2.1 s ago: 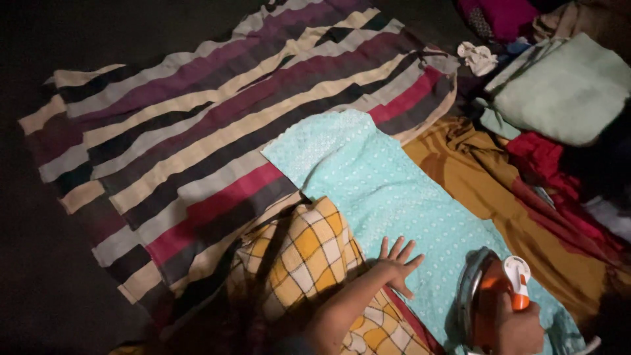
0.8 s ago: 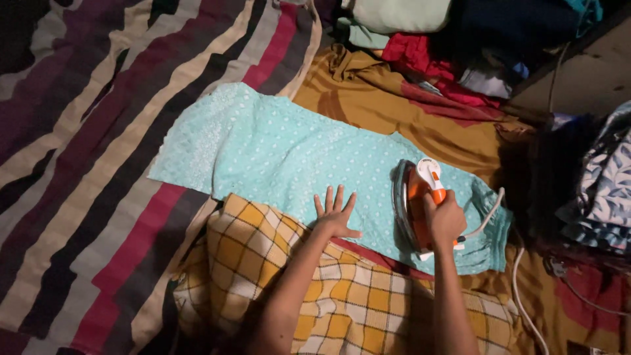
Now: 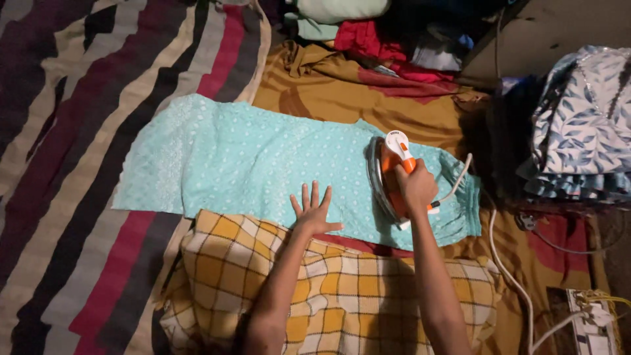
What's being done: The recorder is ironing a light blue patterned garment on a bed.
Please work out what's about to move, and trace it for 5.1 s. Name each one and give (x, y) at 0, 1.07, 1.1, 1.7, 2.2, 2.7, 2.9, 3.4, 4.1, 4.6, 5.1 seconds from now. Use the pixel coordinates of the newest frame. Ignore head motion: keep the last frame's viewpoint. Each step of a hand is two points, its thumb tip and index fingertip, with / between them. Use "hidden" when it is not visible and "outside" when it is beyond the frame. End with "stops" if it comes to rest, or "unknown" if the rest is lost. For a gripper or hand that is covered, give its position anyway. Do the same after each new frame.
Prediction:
orange and white electric iron: (396, 178) (387, 177) (388, 181) (385, 172) (392, 195) (390, 180) (389, 209) (406, 164) (436, 187) (446, 200) (449, 183)
left hand: (342, 230)/(328, 187) (344, 228)/(329, 184) (344, 227)/(329, 183) (339, 235)/(326, 179) (343, 231)/(330, 178) (341, 236)/(328, 181) (342, 237)/(326, 182) (341, 234)/(328, 178) (338, 235)/(326, 183) (338, 230)/(326, 177) (386, 187)/(373, 163)
right hand: (398, 165)/(414, 166) (392, 174)/(401, 170) (393, 177)/(402, 172) (393, 162)/(400, 157) (398, 190)/(408, 187) (397, 176)/(405, 173) (393, 210)/(406, 203) (413, 161)/(422, 158) (450, 182)/(458, 173) (460, 200)/(468, 190) (463, 181)/(472, 174)

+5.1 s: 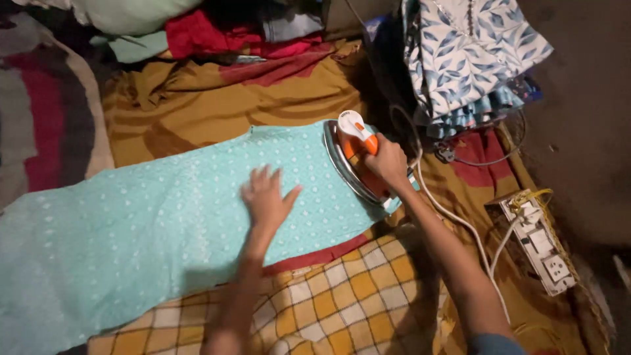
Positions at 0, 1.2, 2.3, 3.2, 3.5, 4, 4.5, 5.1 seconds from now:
orange and white electric iron: (358, 160) (416, 159) (394, 178) (369, 147) (379, 166) (367, 145) (371, 158) (374, 175)
left hand: (300, 190)/(278, 170) (323, 153)/(315, 132) (315, 148)/(313, 127) (315, 150)/(312, 131) (314, 154)/(311, 135) (321, 158)/(310, 134) (329, 184)/(312, 138) (330, 177)/(312, 138)
right hand: (368, 153)/(374, 142) (445, 177)/(448, 146) (409, 180)/(414, 157) (384, 147)/(388, 137) (392, 172)/(397, 157) (382, 146)/(389, 134) (387, 157)/(391, 144) (388, 177)/(393, 164)

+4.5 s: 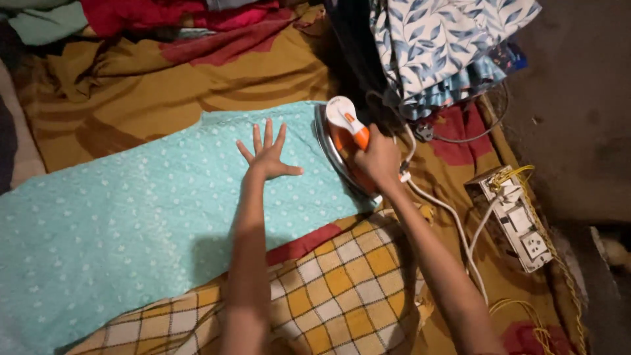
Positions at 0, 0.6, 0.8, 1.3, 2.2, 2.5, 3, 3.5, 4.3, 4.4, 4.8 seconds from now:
orange and white electric iron: (348, 150) (351, 169) (346, 162) (338, 149) (344, 138) (339, 138) (347, 141) (346, 126) (343, 138) (345, 140) (345, 146)
left hand: (302, 177)/(283, 125) (303, 169)/(283, 125) (303, 171)/(282, 127) (300, 173)/(283, 126) (300, 170)/(286, 142) (333, 200)/(318, 169) (349, 217)/(335, 192) (357, 219)/(354, 211) (315, 186)/(293, 159) stops
right hand: (365, 149)/(370, 135) (366, 171)/(371, 157) (360, 163)/(366, 146) (353, 150)/(359, 138) (355, 141)/(362, 126) (351, 137)/(354, 123) (342, 132)/(347, 113) (345, 118)/(354, 99) (340, 125)/(352, 119) (343, 130)/(354, 126) (342, 130)/(355, 131)

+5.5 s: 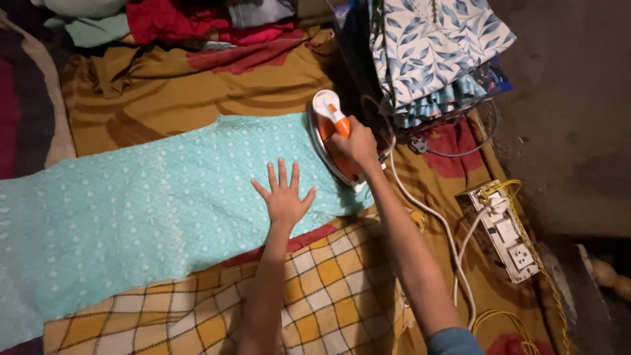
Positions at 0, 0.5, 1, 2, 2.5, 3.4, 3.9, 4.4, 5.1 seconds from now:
orange and white electric iron: (336, 139) (332, 138) (331, 132) (325, 132) (323, 132) (322, 135) (321, 142) (315, 146) (313, 143)
left hand: (314, 188)/(295, 162) (314, 195)/(299, 169) (310, 200)/(298, 173) (309, 196)/(297, 170) (309, 198)/(296, 172) (307, 197)/(294, 172) (305, 193)/(290, 169) (301, 190)/(284, 167) (291, 165)/(279, 144)
right hand: (336, 132)/(349, 123) (332, 133)/(341, 123) (335, 129)/(345, 118) (330, 129)/(339, 117) (327, 128)/(333, 114) (325, 132)/(332, 119) (324, 137)/(331, 121) (318, 142)/(323, 131) (317, 139)/(322, 127)

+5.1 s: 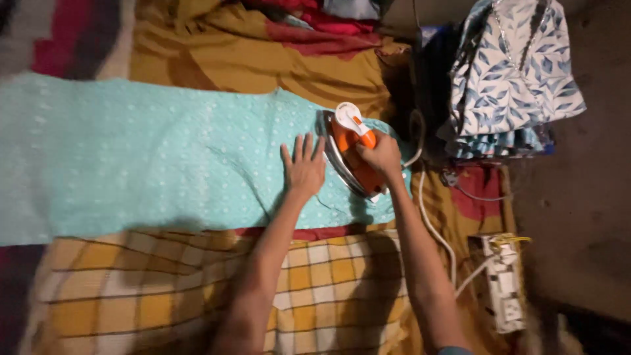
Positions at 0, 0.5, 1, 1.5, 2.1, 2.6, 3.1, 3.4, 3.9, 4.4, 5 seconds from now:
orange and white electric iron: (353, 152) (362, 148) (365, 149) (349, 166) (345, 151) (341, 141) (341, 142) (345, 150) (344, 145) (343, 146) (333, 148)
left hand: (323, 165)/(320, 142) (320, 161)/(311, 135) (314, 167)/(299, 127) (295, 141)/(292, 125) (268, 133)/(255, 114) (282, 135)/(279, 117) (279, 147)/(284, 122) (277, 146)/(284, 123) (279, 142)/(284, 120) (280, 143)/(282, 121) (276, 140)/(277, 117)
right hand: (359, 149)/(366, 139) (368, 147)/(370, 138) (374, 147)/(377, 139) (365, 170)/(371, 156) (354, 161)/(358, 143) (343, 150)/(349, 134) (345, 148)/(354, 134) (354, 153)/(354, 136) (352, 150)/(349, 130) (343, 151)/(355, 138) (342, 154)/(340, 134)

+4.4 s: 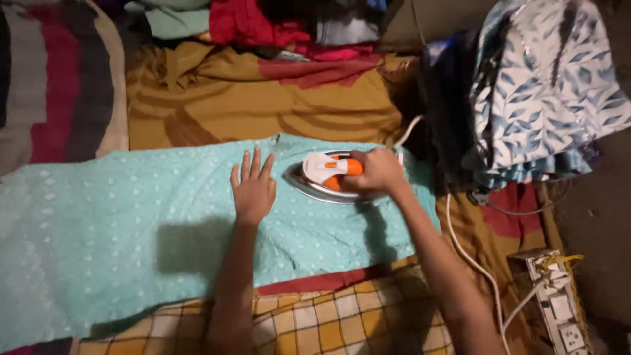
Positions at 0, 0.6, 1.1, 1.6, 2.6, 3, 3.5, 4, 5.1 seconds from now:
orange and white electric iron: (341, 176) (330, 181) (335, 180) (333, 175) (331, 181) (339, 185) (339, 185) (332, 163) (324, 179)
left hand: (272, 177)/(271, 152) (267, 175)/(264, 150) (266, 172)/(265, 151) (275, 170)/(268, 152) (254, 228)/(246, 198) (245, 251)/(237, 219) (292, 242)/(280, 213) (290, 243)/(272, 208) (273, 231)/(252, 206)
right hand: (343, 180)/(354, 162) (342, 186)/(337, 161) (345, 189)/(345, 170) (342, 182)/(343, 162) (327, 174)/(335, 149) (317, 245)/(323, 214) (335, 242)/(340, 220) (328, 155)/(338, 147) (331, 167)/(335, 163)

